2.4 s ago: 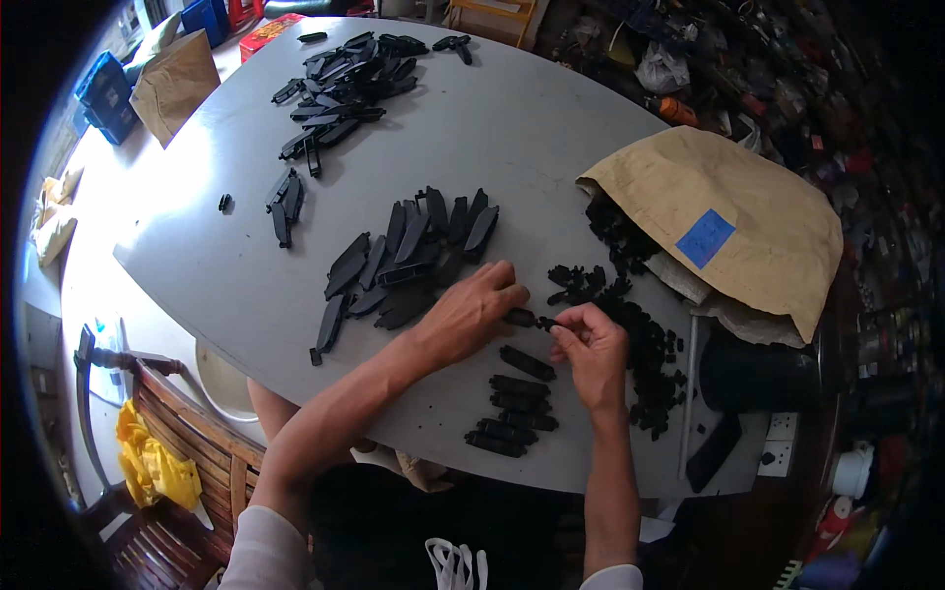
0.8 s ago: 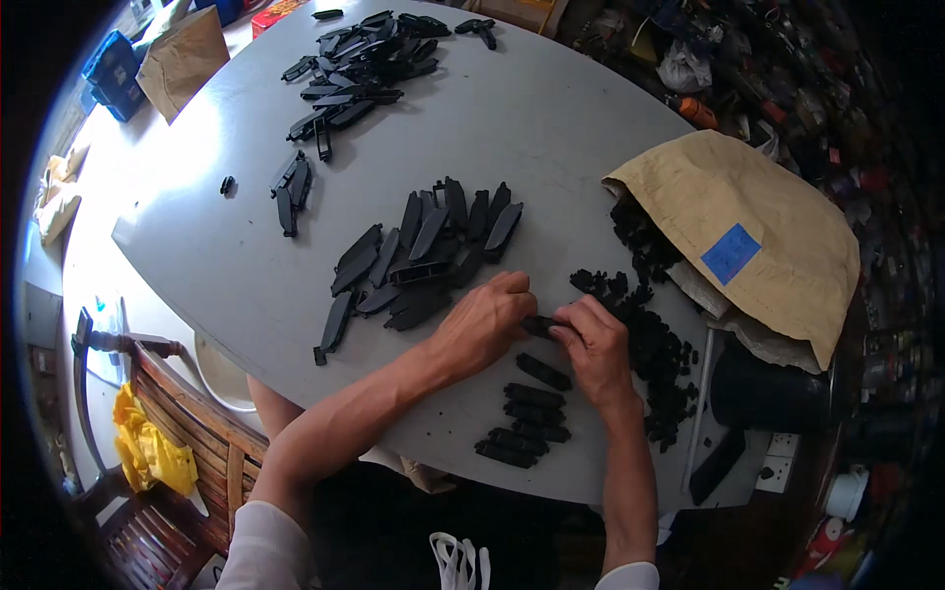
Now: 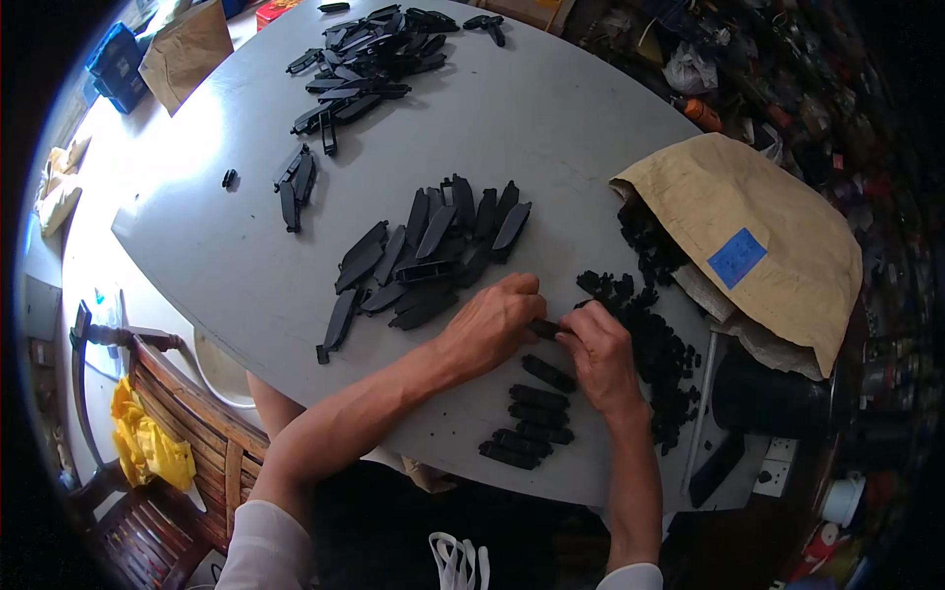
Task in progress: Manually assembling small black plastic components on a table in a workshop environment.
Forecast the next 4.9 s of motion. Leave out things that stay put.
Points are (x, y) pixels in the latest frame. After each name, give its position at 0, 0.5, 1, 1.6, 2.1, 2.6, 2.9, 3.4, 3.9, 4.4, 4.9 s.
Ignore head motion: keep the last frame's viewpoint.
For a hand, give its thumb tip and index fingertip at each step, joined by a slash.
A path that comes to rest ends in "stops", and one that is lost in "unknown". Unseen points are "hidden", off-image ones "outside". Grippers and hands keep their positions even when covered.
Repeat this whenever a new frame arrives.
long black plastic housing: (546, 329) (544, 338) (539, 330) (561, 345) (557, 345) (546, 340) (552, 343) (547, 367) stops
long black plastic housing: (511, 229) (511, 229) (511, 229) (511, 229) (511, 229) (511, 229) (511, 229) (521, 214) (526, 214) (551, 310) (549, 318)
small black plastic clip: hidden hidden hidden hidden hidden hidden hidden hidden (605, 254) (605, 313) (565, 314)
left hand: (530, 337)/(533, 320) (523, 345)/(532, 329) (519, 338)/(532, 321) (519, 343)/(536, 316) (529, 349)/(535, 328) (533, 348)/(541, 329) (532, 347)/(539, 330) (512, 235)/(511, 210) (517, 233)/(530, 202) (537, 318)/(548, 292) (523, 321)/(531, 302)
right hand: (564, 334)/(567, 325) (562, 336)/(566, 333) (546, 330)/(552, 329) (653, 431)/(664, 431) (581, 349)/(581, 343) (550, 335)/(563, 332) (556, 342)/(578, 337) (580, 315)/(589, 309) (603, 257)/(613, 250) (611, 307)/(611, 294) (570, 318)/(576, 309)

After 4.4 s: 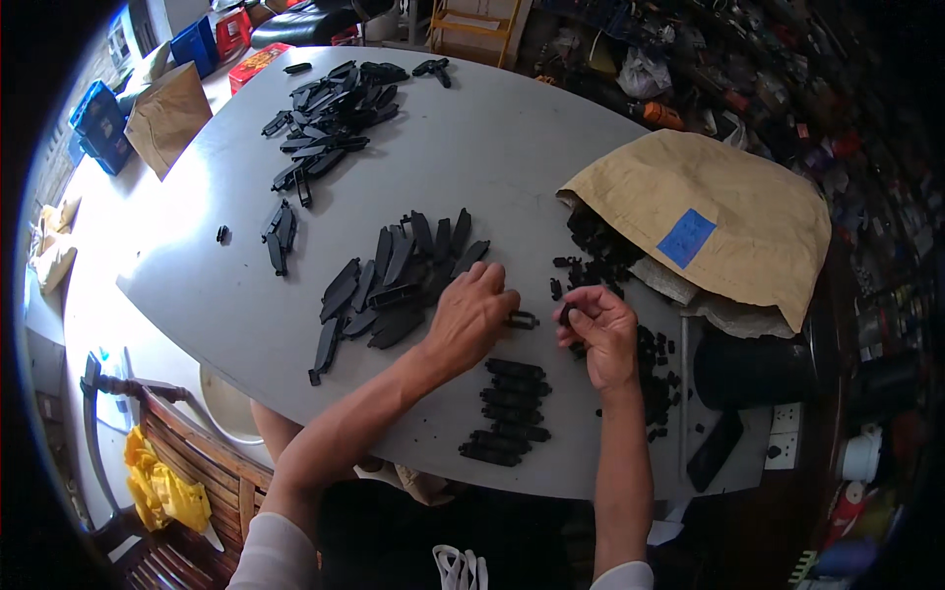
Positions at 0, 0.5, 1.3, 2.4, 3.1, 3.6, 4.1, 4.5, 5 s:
long black plastic housing: (514, 319) (513, 326) (516, 331) (524, 341) (521, 341) (523, 339) (510, 336) (513, 337) (521, 353)
small black plastic clip: (565, 314) (529, 321) hidden hidden hidden hidden hidden hidden hidden
left hand: (506, 329)/(511, 304) (494, 334)/(498, 315) (498, 338)/(503, 323) (498, 348)/(507, 326) (498, 350)/(503, 328) (504, 348)/(506, 331) (505, 349)/(506, 332) (504, 349)/(504, 332) (481, 319)/(486, 304)
right hand: (570, 307)/(569, 296) (534, 324)/(538, 314) (533, 327)/(536, 321) (649, 411)/(660, 406) (547, 334)/(544, 328) (554, 333)/(555, 332) (524, 331)/(526, 329) (530, 336)/(544, 331) (539, 334)/(547, 331)

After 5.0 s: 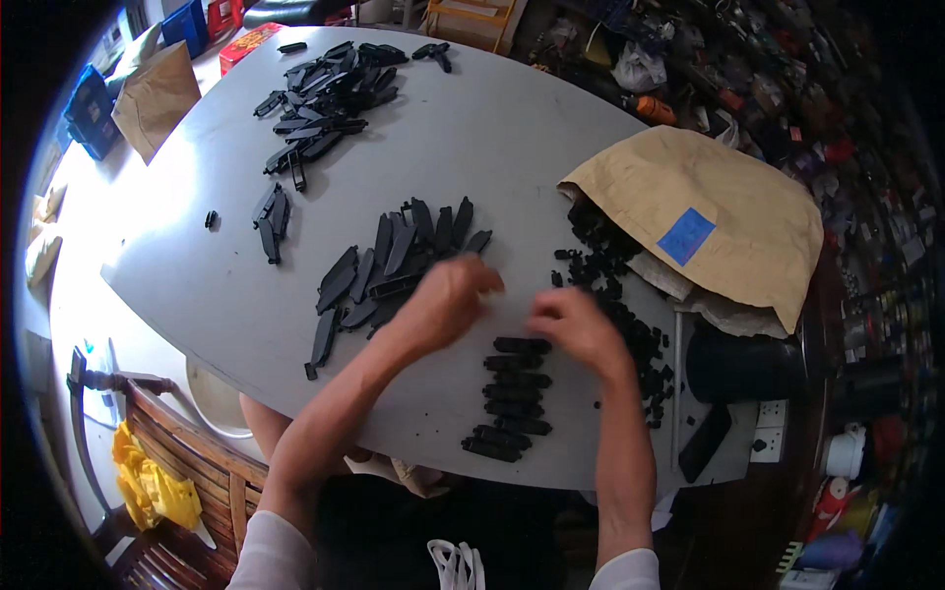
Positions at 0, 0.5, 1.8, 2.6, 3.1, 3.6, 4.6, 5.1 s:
long black plastic housing: (475, 245) (499, 270) (520, 310) (519, 308) (520, 317) (515, 316) (524, 317) (511, 313)
left hand: (476, 309)/(481, 294) (482, 272)/(488, 271) (505, 321)/(509, 302) (508, 323)/(508, 305) (500, 323)/(507, 307) (491, 324)/(499, 303) (498, 327)/(503, 306) (505, 329)/(504, 309)
right hand: (533, 324)/(541, 321) (565, 326)/(574, 313) (536, 292)/(538, 300) (541, 295)/(549, 302) (540, 312)/(545, 307) (607, 359)/(608, 355) (546, 324)/(550, 319) (521, 306)/(523, 309)

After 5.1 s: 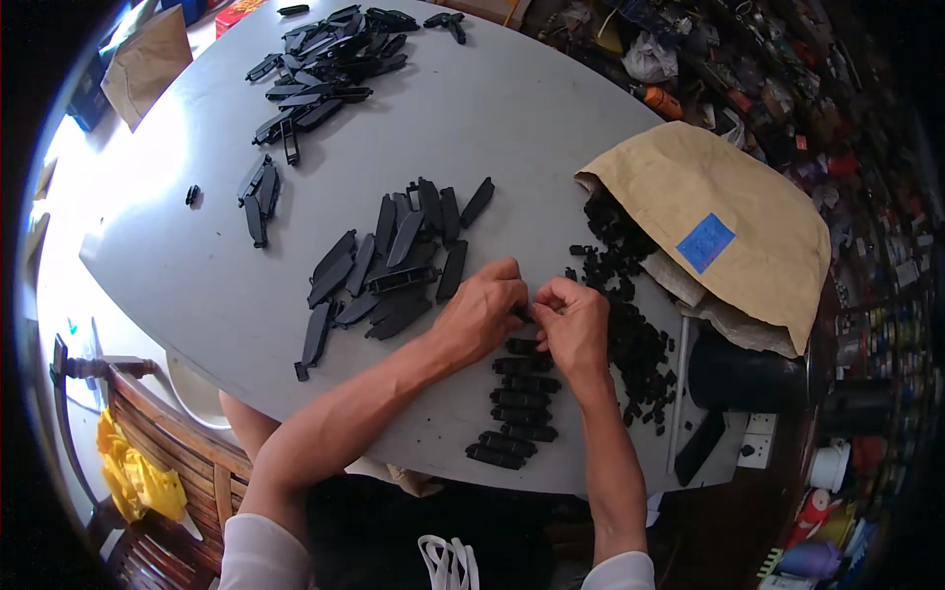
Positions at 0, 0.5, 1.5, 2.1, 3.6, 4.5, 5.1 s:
long black plastic housing: (452, 270) (452, 270) (472, 263) (552, 275) (536, 285) stops
small black plastic clip: hidden hidden (619, 400) (607, 384) (553, 284) hidden hidden
left hand: (515, 326)/(516, 306) (514, 328)/(520, 309) (446, 268)/(442, 258) (524, 284)/(538, 259) (510, 290)/(518, 270) (511, 297)/(522, 273) (503, 294)/(517, 272)
right hand: (534, 303)/(537, 307) (534, 311)/(559, 306) (616, 409)/(629, 405) (603, 386)/(607, 370) (550, 292)/(554, 277) (545, 282)/(545, 278) (643, 422)/(650, 413)

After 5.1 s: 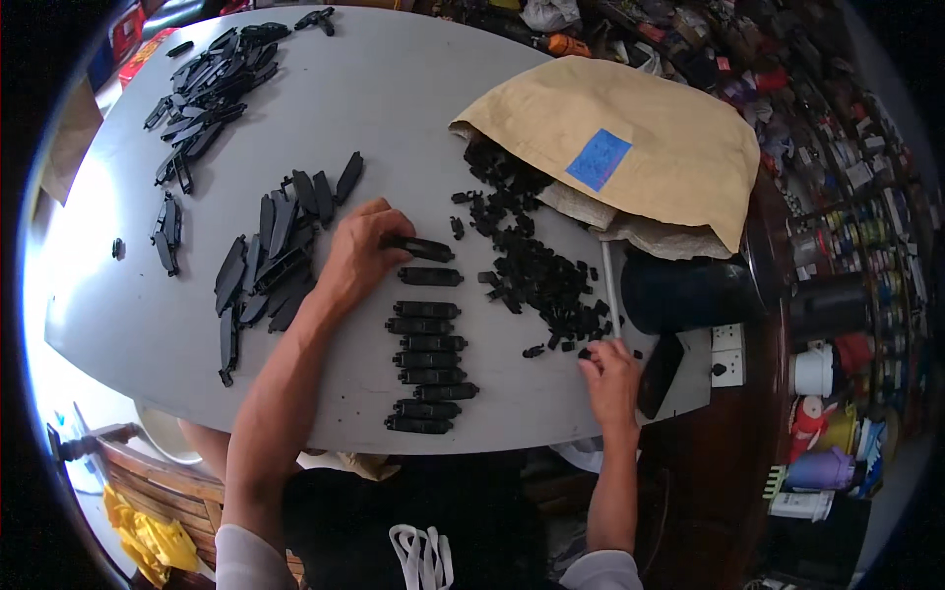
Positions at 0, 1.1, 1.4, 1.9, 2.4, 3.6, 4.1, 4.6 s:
long black plastic housing: (422, 248) (401, 248) (400, 246) (403, 248) (422, 270) stops
long black plastic housing: (349, 177) (349, 177) (349, 177) (349, 177) (349, 177) (405, 216) (407, 222) (409, 228)
small black plastic clip: hidden hidden hidden hidden hidden (444, 209) (427, 216) hidden
left hand: (399, 260)/(406, 235) (408, 265)/(404, 242) (409, 265)/(403, 243) (407, 265)/(403, 243) (377, 261)/(398, 250) (395, 230)/(392, 213) (394, 238)/(398, 221) (396, 240)/(403, 225)
right hand: (586, 360)/(591, 350) (417, 239)/(420, 239) (422, 238)/(434, 239) (421, 247)/(442, 239) (483, 224)/(493, 222) (441, 216)/(436, 201) (426, 224)/(426, 208) (432, 224)/(435, 214)

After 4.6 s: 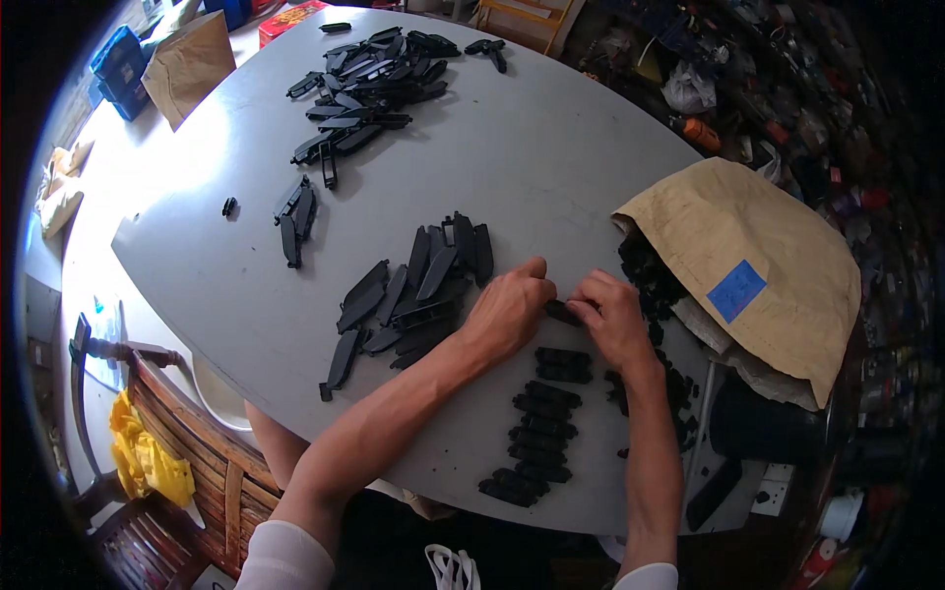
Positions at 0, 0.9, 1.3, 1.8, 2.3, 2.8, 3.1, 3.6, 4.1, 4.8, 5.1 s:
long black plastic housing: (483, 252) (483, 252) (483, 252) (483, 252) (483, 252) (483, 252) (483, 252) (522, 267) (558, 282) (557, 277) (571, 266)
left hand: (536, 310)/(547, 298) (534, 311)/(550, 291) (531, 310)/(545, 291) (535, 311)/(550, 292) (539, 313)/(542, 296) (539, 313)/(540, 298) (538, 312)/(538, 300) (487, 258)/(484, 239) (529, 280)/(539, 263) (544, 295)/(539, 273) (562, 290)/(559, 266)
right hand: (576, 307)/(583, 299) (668, 471)/(671, 468) (653, 461)/(665, 451) (677, 444)/(677, 441) (563, 290)/(565, 299) (554, 298)/(568, 300) (554, 303)/(578, 297) (577, 312)/(590, 309) (618, 306)/(631, 305) (621, 301)/(633, 293) (619, 292)/(629, 284)

